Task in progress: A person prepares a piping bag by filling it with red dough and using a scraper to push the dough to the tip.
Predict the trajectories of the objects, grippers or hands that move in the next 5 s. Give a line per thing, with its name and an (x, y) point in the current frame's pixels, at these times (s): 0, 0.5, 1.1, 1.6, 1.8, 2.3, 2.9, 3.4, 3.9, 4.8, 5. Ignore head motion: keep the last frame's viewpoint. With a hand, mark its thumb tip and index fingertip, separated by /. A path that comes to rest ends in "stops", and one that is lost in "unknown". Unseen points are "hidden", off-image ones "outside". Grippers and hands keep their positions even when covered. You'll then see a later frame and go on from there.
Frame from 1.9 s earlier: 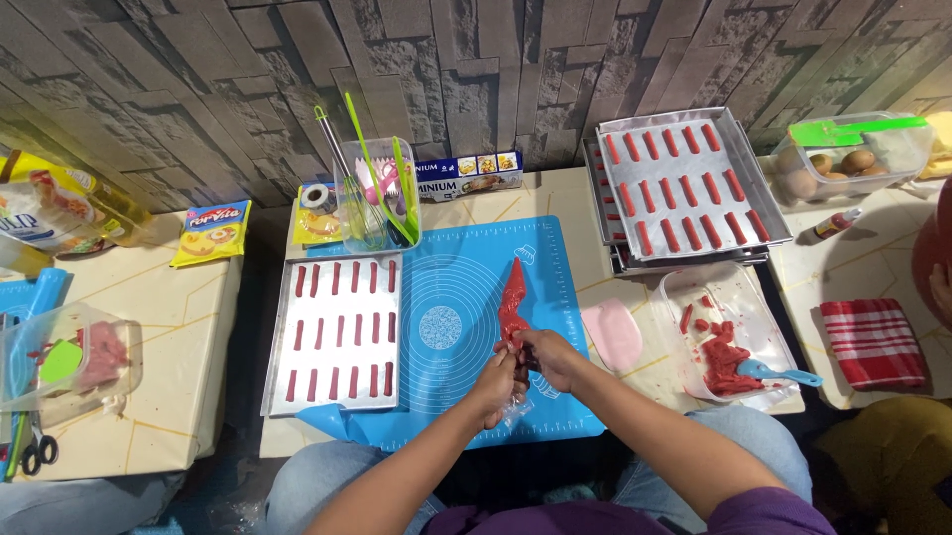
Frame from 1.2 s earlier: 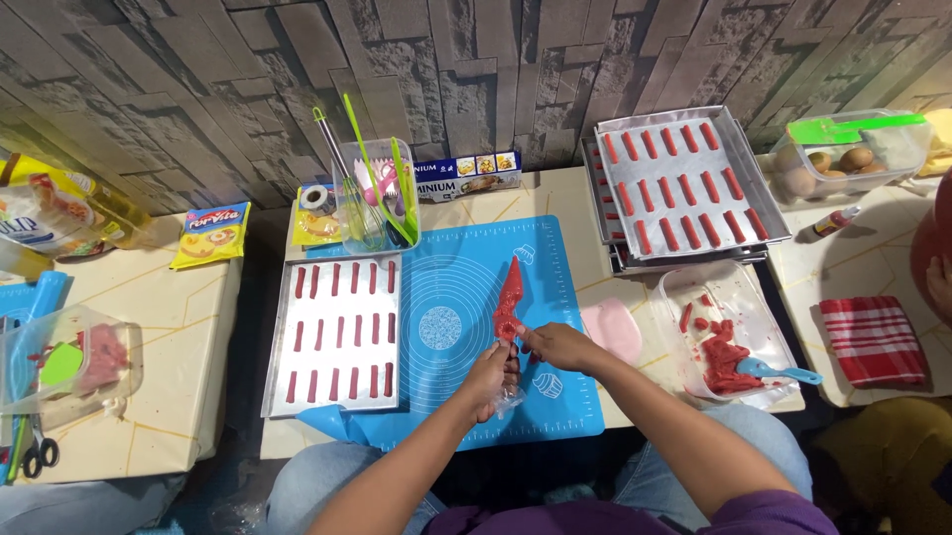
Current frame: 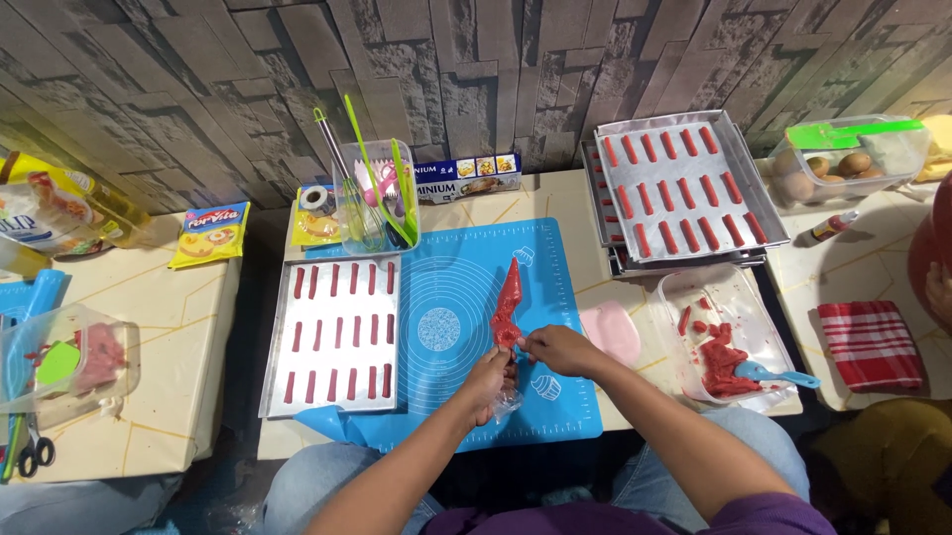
left hand: (506, 346)/(516, 355) (506, 346)/(513, 359) (506, 345)/(513, 358) (506, 344)/(519, 356) (515, 353)/(525, 364) (524, 379)/(530, 350) (514, 366)/(530, 378) (500, 350)/(501, 364) (511, 355)/(500, 361) (512, 342)/(518, 356) (510, 339)/(512, 356)
right hand: (519, 338)/(525, 355) (575, 292)/(573, 273) (549, 321)/(540, 328) (509, 330)/(514, 354) (509, 325)/(510, 350) (517, 331)/(516, 353) (517, 327)/(517, 342) (560, 304)/(569, 292) (522, 336)/(516, 330) (507, 338)/(512, 360) (505, 320)/(508, 353)

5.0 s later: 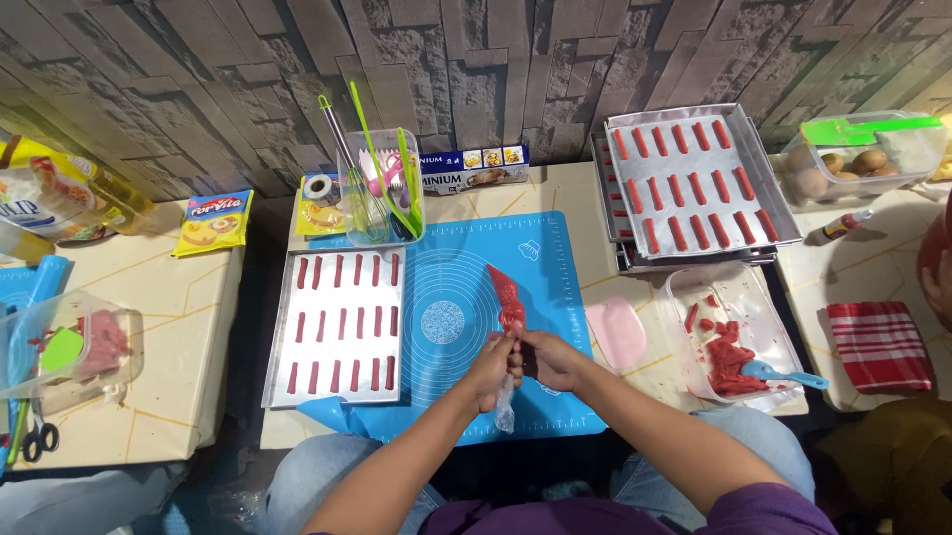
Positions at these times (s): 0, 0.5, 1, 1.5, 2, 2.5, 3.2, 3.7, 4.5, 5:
clear piping bag with red dough: (510, 311) (515, 311) (517, 315) (521, 314) (540, 313) (541, 315) (541, 310) (545, 303) (556, 301) (535, 286)
left hand: (514, 331)/(516, 349) (515, 323)/(511, 348) (527, 331)/(519, 361) (535, 331)/(528, 365) (546, 352)/(544, 386) (551, 365)/(542, 396) (556, 375)/(549, 399) (556, 379)/(550, 405) (558, 379)/(551, 405) (527, 339)/(528, 325)
right hand: (509, 313)/(512, 346) (518, 306)/(513, 336) (514, 315)/(508, 334) (514, 314)/(516, 331) (514, 331)/(518, 312) (512, 337)/(518, 312) (513, 337)/(521, 325) (513, 329)/(520, 322) (518, 315)/(535, 317) (529, 311)/(532, 277)

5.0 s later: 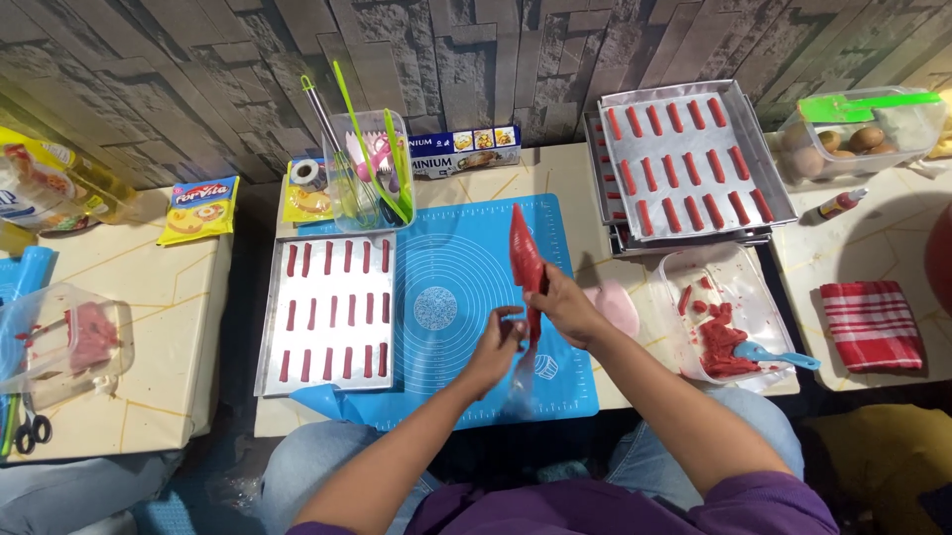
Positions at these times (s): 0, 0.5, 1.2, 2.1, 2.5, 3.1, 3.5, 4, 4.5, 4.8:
clear piping bag with red dough: (528, 270) (464, 280) (456, 274) (466, 279) (470, 286) (484, 291) (485, 289) (494, 294) (501, 298) (502, 297)
left hand: (520, 324)/(521, 310) (476, 283)/(470, 270) (476, 279)/(449, 258) (501, 300)/(451, 270) (504, 313)/(458, 275) (506, 318)/(474, 280) (510, 318)/(478, 279) (513, 322)/(482, 276) (504, 313)/(493, 286) (499, 310)/(492, 279)
right hand: (522, 295)/(525, 261) (507, 314)/(505, 288) (513, 307)/(509, 299) (537, 269)/(537, 272) (532, 306)/(524, 294) (512, 317)/(513, 309) (520, 304)/(525, 303) (530, 289)/(527, 290) (518, 315)/(525, 311) (526, 298)/(534, 295)

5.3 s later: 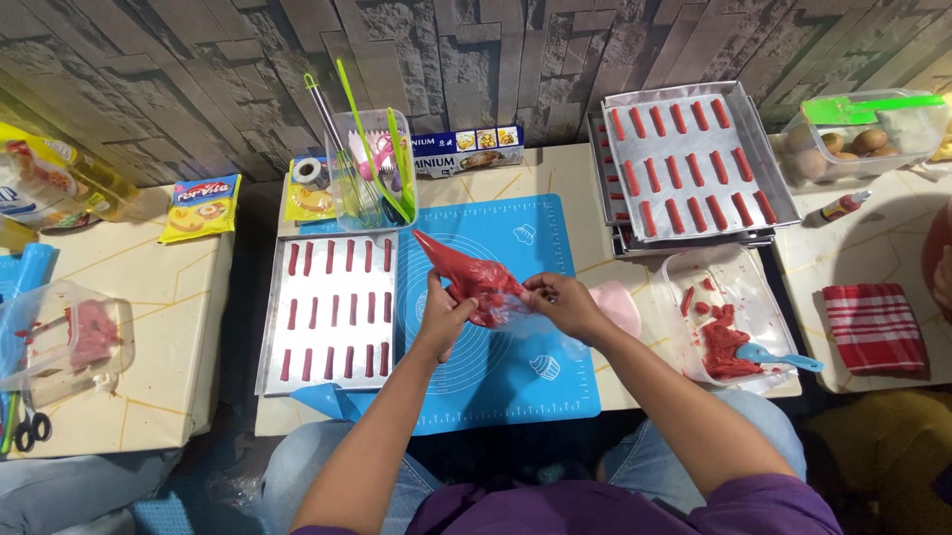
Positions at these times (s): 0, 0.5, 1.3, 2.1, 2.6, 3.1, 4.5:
clear piping bag with red dough: (479, 282) (464, 278) (469, 276) (485, 294) (490, 294) (475, 294) (500, 291)
left hand: (477, 298)/(451, 260) (485, 296)/(428, 259) (487, 299)/(434, 263) (510, 320)/(461, 273) (512, 333)/(472, 276) (473, 274)/(452, 264) (486, 334)/(491, 326)
right hand: (524, 296)/(523, 289) (527, 285)/(521, 287) (583, 252)/(578, 251) (519, 292)/(516, 291) (533, 280)/(529, 284) (530, 305)/(529, 301) (552, 335)/(559, 331)

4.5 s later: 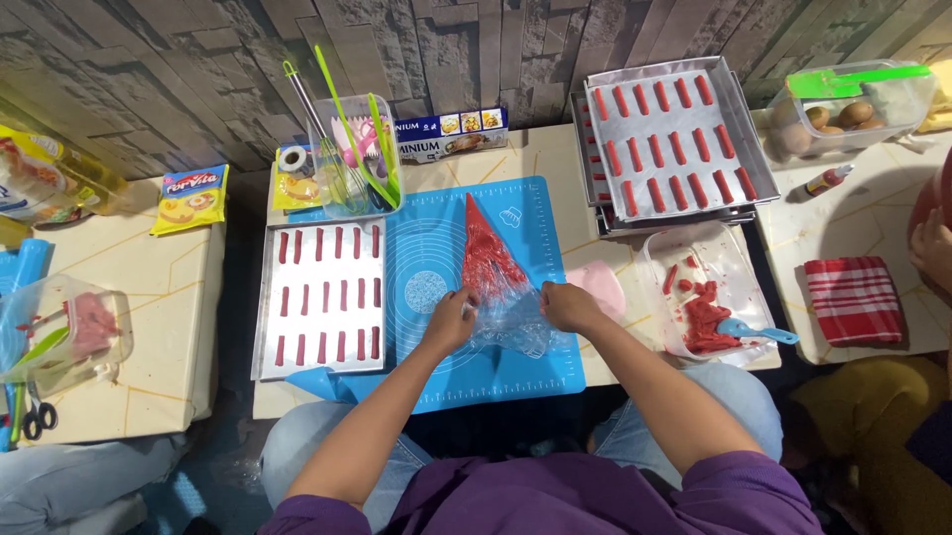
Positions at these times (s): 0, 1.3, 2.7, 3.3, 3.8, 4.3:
clear piping bag with red dough: (488, 270) (490, 265) (484, 265) (481, 258) (483, 262) (480, 253)
pink plastic dough scraper: (598, 290) (495, 302) (435, 298) (430, 283) (429, 300) (438, 270)
left hand: (475, 313)/(479, 306) (462, 336)/(469, 327) (470, 405)/(479, 338) (472, 400)/(483, 339) (474, 404)/(484, 340) (477, 382)/(487, 338)
right hand: (540, 312)/(546, 309) (509, 300)/(505, 298) (466, 301)/(465, 299) (470, 280)/(460, 279) (465, 301)/(463, 298) (477, 273)/(462, 271)

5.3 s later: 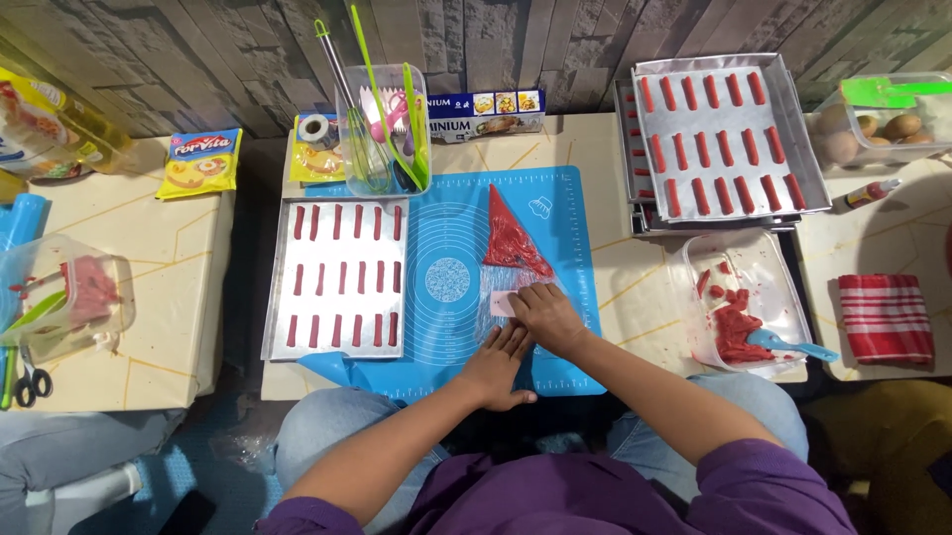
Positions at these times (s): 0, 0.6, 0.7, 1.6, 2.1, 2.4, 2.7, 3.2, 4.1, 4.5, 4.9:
pink plastic dough scraper: (512, 302) (528, 309) (527, 305) (519, 294) (530, 306) (523, 287) (534, 312) (520, 306) (520, 300) (514, 285) (533, 268)
left hand: (540, 398)/(530, 334) (539, 402)/(535, 330) (538, 403)/(535, 330) (531, 411)/(537, 334) (530, 411)/(537, 336) (530, 412)/(537, 336) (527, 413)/(537, 338) (525, 417)/(537, 343) (524, 422)/(536, 344) (522, 422)/(535, 345) (519, 403)/(536, 345)
right hand: (516, 304)/(512, 299) (539, 303)/(530, 303) (539, 301)/(530, 300) (531, 291)/(523, 290) (541, 302)/(536, 304) (536, 285)/(531, 286) (551, 310)/(544, 312) (532, 305)/(526, 303) (536, 299)/(530, 300) (527, 283)/(524, 283) (538, 275)/(539, 272)

